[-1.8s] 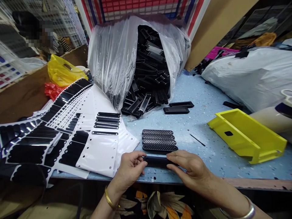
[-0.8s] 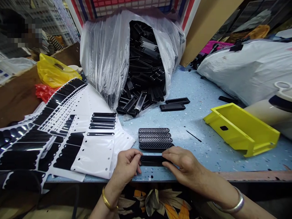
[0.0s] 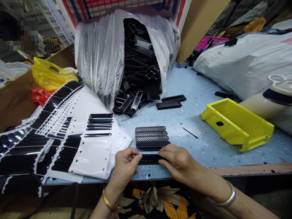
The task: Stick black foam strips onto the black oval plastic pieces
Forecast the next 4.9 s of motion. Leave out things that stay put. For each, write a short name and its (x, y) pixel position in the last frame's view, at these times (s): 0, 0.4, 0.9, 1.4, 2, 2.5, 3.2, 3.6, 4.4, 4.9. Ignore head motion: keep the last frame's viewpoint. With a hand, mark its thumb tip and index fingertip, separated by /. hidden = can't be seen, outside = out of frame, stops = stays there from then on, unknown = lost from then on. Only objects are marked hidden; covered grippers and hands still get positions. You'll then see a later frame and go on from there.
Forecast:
black foam strip: (151, 158) (152, 159) (153, 159) (153, 159) (155, 159) (159, 162) (151, 161) stops
thin black pick tool: (190, 133) (190, 133) (190, 133) (190, 133) (190, 133) (191, 134) (192, 138) (182, 165) (175, 163) (175, 163)
left hand: (143, 154)/(140, 158) (143, 154)/(140, 159) (143, 154)/(140, 159) (142, 155)/(139, 159) (143, 155)/(140, 158) (161, 164)/(164, 162) (164, 161)/(166, 161) (165, 162)/(167, 164) stops
right hand: (161, 158)/(157, 161) (161, 159)/(156, 158) (166, 160)/(157, 155) (165, 160)/(157, 155) (186, 154)/(178, 149) (190, 134)/(191, 135) (193, 138)/(190, 143) (186, 165)/(181, 172) (183, 163)/(182, 177) (180, 161)/(179, 172)

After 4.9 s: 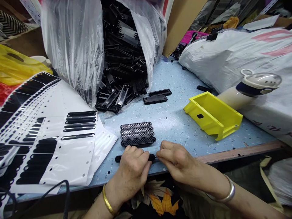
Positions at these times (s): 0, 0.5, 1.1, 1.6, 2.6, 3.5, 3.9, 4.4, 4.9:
thin black pick tool: (159, 158) (169, 156) (180, 155) (183, 130) stops
left hand: (148, 158)/(151, 159) (149, 159)/(151, 159) (150, 159)/(152, 159) (150, 159)/(152, 160) (122, 164)/(130, 162) (122, 164)/(129, 162) (123, 163)/(130, 162) (122, 166)/(130, 162) (131, 175)/(140, 159)
right hand: (164, 155)/(163, 166) (155, 154)/(159, 162) (170, 143)/(163, 142) (180, 139)/(178, 144) (151, 155)/(156, 162) (153, 153)/(159, 161) (157, 148)/(160, 159) (148, 150)/(155, 163) (147, 151)/(153, 158)

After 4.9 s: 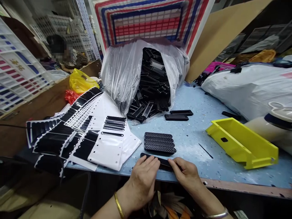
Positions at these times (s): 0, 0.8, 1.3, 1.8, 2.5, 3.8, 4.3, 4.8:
black foam strip: (112, 134) (112, 134) (112, 134) (112, 134) (113, 149) (162, 132) (163, 152) (164, 162)
white backing sheet with black strips: (109, 144) (109, 144) (109, 144) (109, 144) (113, 162) (101, 118) (104, 137) (105, 140)
left hand: (153, 174)/(162, 162) (145, 155)/(145, 162) (147, 156)/(146, 160) (90, 166)/(98, 164) (96, 156)/(98, 157) (81, 104)/(84, 103) (92, 131)/(91, 126) (154, 155)/(148, 163)
right hand: (168, 159)/(172, 170) (168, 156)/(169, 161) (172, 158)/(170, 156) (122, 178)/(117, 164) unknown

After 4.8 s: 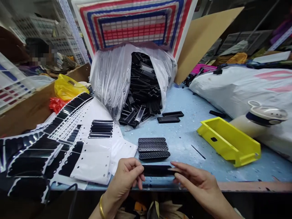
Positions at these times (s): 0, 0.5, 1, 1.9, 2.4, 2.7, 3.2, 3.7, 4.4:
black foam strip: (158, 169) (157, 170) (163, 165) (156, 160) stops
left hand: (147, 166)/(142, 174) (149, 166)/(144, 174) (139, 172)/(146, 170) (140, 162)/(144, 156) (141, 161)/(144, 157) (141, 161)/(144, 158) (140, 162)/(144, 159) (141, 161)/(144, 158) (142, 157)/(143, 158)
right hand: (175, 171)/(170, 164) (169, 171)/(161, 170) (172, 169)/(167, 165) (168, 161)/(162, 156) (165, 160)/(159, 157) (164, 159)/(159, 158) (166, 161)/(160, 157) (165, 160)/(159, 159) (164, 161)/(160, 163)

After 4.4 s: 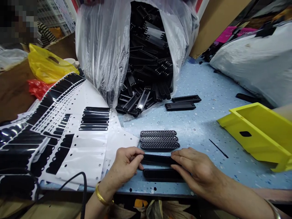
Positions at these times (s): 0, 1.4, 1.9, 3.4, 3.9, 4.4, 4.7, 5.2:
black foam strip: (161, 159) (162, 161) (163, 161) (167, 166) (164, 160) stops
thin black pick tool: (219, 148) (219, 148) (219, 148) (216, 147) (203, 169) (195, 167) (194, 166) hidden
left hand: (145, 156)/(146, 155) (148, 153)/(145, 158) (148, 153)/(146, 158) (174, 168)/(181, 170) (182, 166)/(184, 170) (179, 166)/(181, 172) (179, 166)/(180, 172) (179, 166)/(183, 171)
right hand: (175, 162)/(169, 165) (178, 164)/(168, 160) (180, 165)/(169, 157) (219, 145)/(214, 150) (202, 169)/(195, 173) (200, 167)/(194, 176) (204, 171)/(194, 178) (188, 164)/(191, 169)

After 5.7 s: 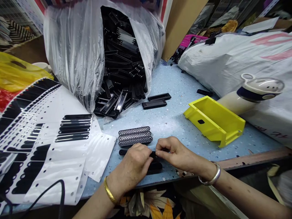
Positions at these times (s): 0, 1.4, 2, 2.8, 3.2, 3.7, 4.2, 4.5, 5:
left hand: (150, 157)/(153, 160) (150, 156)/(152, 158) (124, 155)/(129, 155) (123, 155)/(129, 155) (123, 155)/(129, 156) (123, 155)/(129, 156) (124, 155)/(128, 156) (124, 155)/(128, 156) (124, 162)/(133, 157)
right hand: (157, 152)/(161, 157) (156, 152)/(158, 159) (153, 149)/(157, 158) (155, 149)/(160, 159) (155, 148)/(161, 159) (153, 149)/(159, 157) (158, 143)/(161, 151) (142, 150)/(151, 154) (154, 149)/(153, 156)

